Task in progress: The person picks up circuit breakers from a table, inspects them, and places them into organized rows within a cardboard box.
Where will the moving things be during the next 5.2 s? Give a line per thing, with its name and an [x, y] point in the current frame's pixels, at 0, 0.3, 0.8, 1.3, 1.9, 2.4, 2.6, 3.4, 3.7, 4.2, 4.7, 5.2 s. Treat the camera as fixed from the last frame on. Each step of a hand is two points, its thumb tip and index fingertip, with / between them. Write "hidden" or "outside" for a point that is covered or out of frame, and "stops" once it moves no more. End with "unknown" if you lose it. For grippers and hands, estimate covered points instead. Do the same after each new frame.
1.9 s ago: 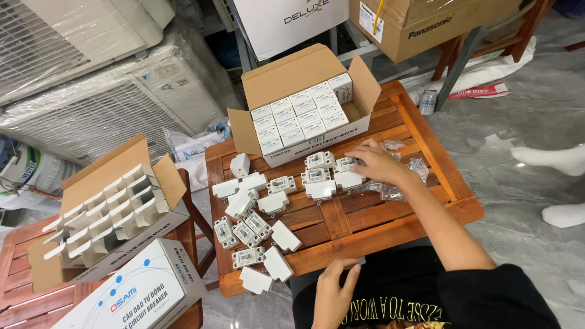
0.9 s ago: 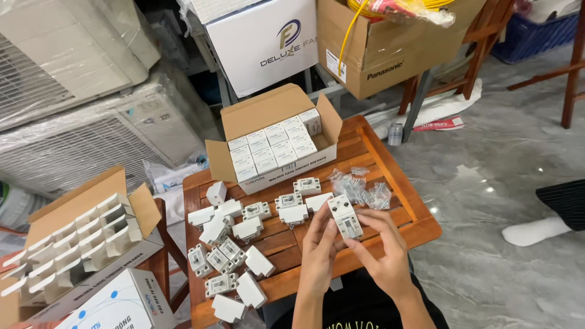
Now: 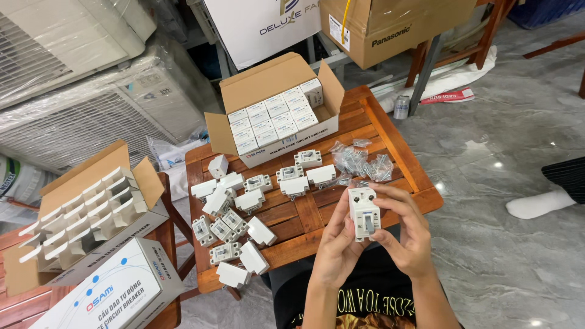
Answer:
white circuit breaker: [364, 213] [366, 215] [363, 215] [359, 217] [353, 215] [357, 218] [359, 219] [359, 210] [361, 210] [360, 209] [353, 205] [351, 205]
left hand: [352, 222]/[350, 189] [353, 223]/[353, 192] [348, 222]/[349, 194] [344, 224]/[344, 197] [340, 224]/[340, 196] [346, 228]/[343, 197] [346, 228]/[345, 198] [346, 217]/[346, 192] [347, 217]/[350, 194] [348, 215]/[361, 199] [341, 213]/[347, 195] [341, 212]/[348, 193]
right hand: [372, 232]/[373, 202] [376, 230]/[376, 205] [373, 223]/[373, 200] [357, 242]/[360, 216] [360, 239]/[361, 201] [365, 238]/[366, 208] [366, 237]/[368, 209] [364, 231]/[360, 204] [365, 232]/[364, 209] [365, 229]/[363, 224] [362, 228]/[364, 198] [370, 228]/[364, 204]

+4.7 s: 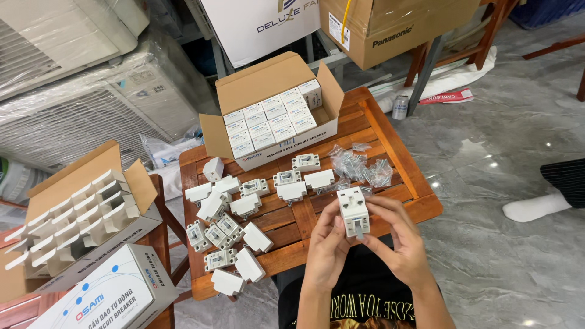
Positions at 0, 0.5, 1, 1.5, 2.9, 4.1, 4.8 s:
white circuit breaker: [354, 212] [352, 213] [349, 211] [342, 210] [351, 215] [356, 220] [355, 226]
left hand: [341, 219]/[347, 200] [341, 218]/[348, 199] [338, 214]/[346, 199] [334, 214]/[331, 201] [355, 248]/[332, 206] [350, 244]/[335, 217] [360, 253]/[332, 212]
right hand: [363, 236]/[366, 205] [371, 237]/[366, 212] [371, 230]/[362, 205] [355, 238]/[363, 201] [371, 235]/[363, 200] [370, 231]/[357, 205] [373, 224]/[358, 217]

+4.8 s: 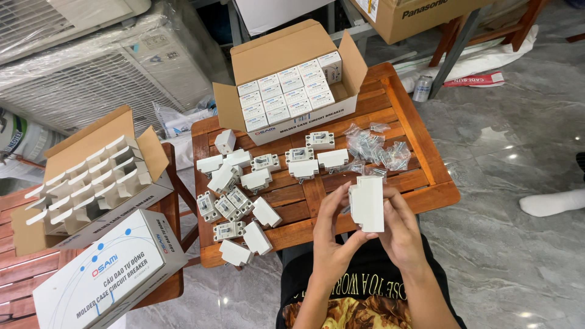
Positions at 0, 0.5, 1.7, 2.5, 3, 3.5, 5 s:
white circuit breaker: [367, 204] [365, 202] [374, 199] [365, 207] [359, 199] [364, 192] [364, 178]
left hand: [371, 230]/[346, 188] [375, 232]/[346, 192] [369, 224]/[363, 207] [363, 222]/[356, 195] [356, 218]/[344, 197] [269, 232]/[266, 207] [59, 230]/[41, 210]
right hand: [386, 203]/[371, 196] [383, 204]/[370, 183] [387, 202]/[371, 186] [384, 205]/[371, 194] [358, 216]/[356, 188] [367, 199]/[367, 182] [367, 180]/[368, 167]

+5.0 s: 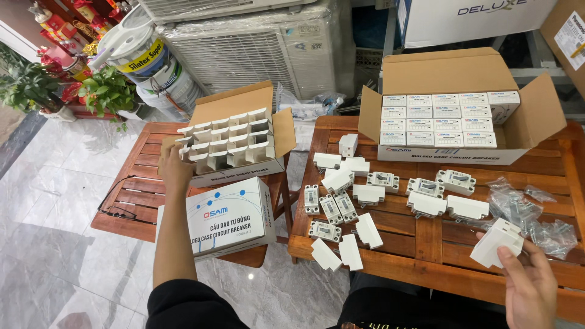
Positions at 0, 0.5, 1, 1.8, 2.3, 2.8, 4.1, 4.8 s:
white circuit breaker: [497, 244] [505, 251] [529, 259] [505, 268] [515, 265] [527, 266] [478, 258] [476, 263]
small white cardboard box: [186, 155] [172, 140] [428, 242] [496, 249] [482, 258] [482, 251] [487, 252] [480, 256]
left hand: [187, 165]/[181, 145] [157, 149]/[160, 136] [399, 226]/[412, 218] [461, 246]/[472, 235] [461, 240]/[489, 242] [463, 252]/[478, 235] [473, 255]/[484, 234] [474, 254]/[471, 238]
right hand: [502, 248]/[507, 235] [513, 255]/[515, 241] [539, 274]/[551, 257] [517, 282]/[516, 260] [534, 278]/[526, 250] [554, 278]/[543, 247] [476, 274]/[482, 253] [491, 278]/[486, 264]

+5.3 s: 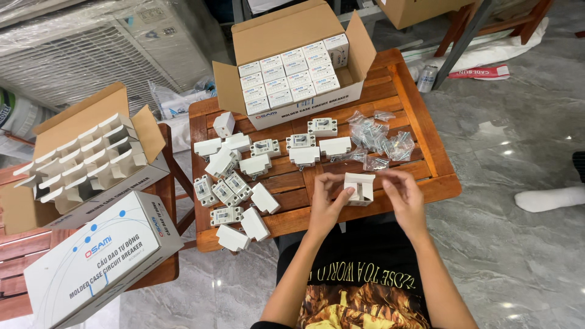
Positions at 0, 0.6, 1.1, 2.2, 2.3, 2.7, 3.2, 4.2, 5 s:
small clear bag of screws: [376, 164] [396, 165] [370, 188] [368, 196] [367, 197] [363, 194] hidden hidden hidden
left hand: [354, 190]/[338, 178] [379, 207]/[377, 194] [375, 208]/[375, 202] [363, 197]/[362, 187] [362, 199]/[360, 188] [353, 196]/[352, 185] [358, 200]/[358, 192] [356, 204]/[357, 191] [354, 206]/[356, 200]
right hand: [382, 180]/[382, 171] [395, 167]/[396, 166] [372, 192]/[376, 189] [376, 199]/[369, 200] [375, 200]/[367, 200] [373, 189]/[373, 185] [365, 193]/[370, 194] [367, 203]/[376, 199] [369, 204]/[365, 198]

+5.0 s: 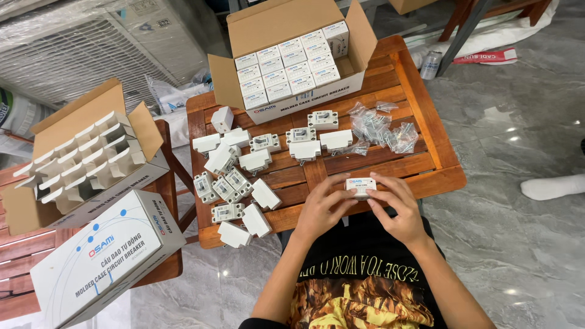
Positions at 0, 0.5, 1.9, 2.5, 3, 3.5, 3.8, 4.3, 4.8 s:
small white cardboard box: [361, 187] [364, 179] [340, 30] [341, 57] stops
white circuit breaker: [323, 120] [323, 120] [323, 120] [323, 120] [328, 126] [344, 174] [349, 183] [357, 190] [359, 193]
left hand: [354, 200]/[355, 194] [352, 189]/[355, 165] [338, 101]/[321, 66] [313, 191]/[309, 171] [319, 206]/[316, 183] [342, 195]/[332, 164] [341, 200]/[335, 169] [348, 210]/[343, 174] [356, 217]/[346, 175]
right hand: [369, 199]/[365, 192] [369, 187]/[362, 161] [342, 52]/[337, 31] [337, 130]/[330, 114] [331, 144]/[336, 119] [347, 201]/[362, 174] [357, 207]/[363, 180] [362, 215]/[369, 180] [368, 217]/[371, 182]

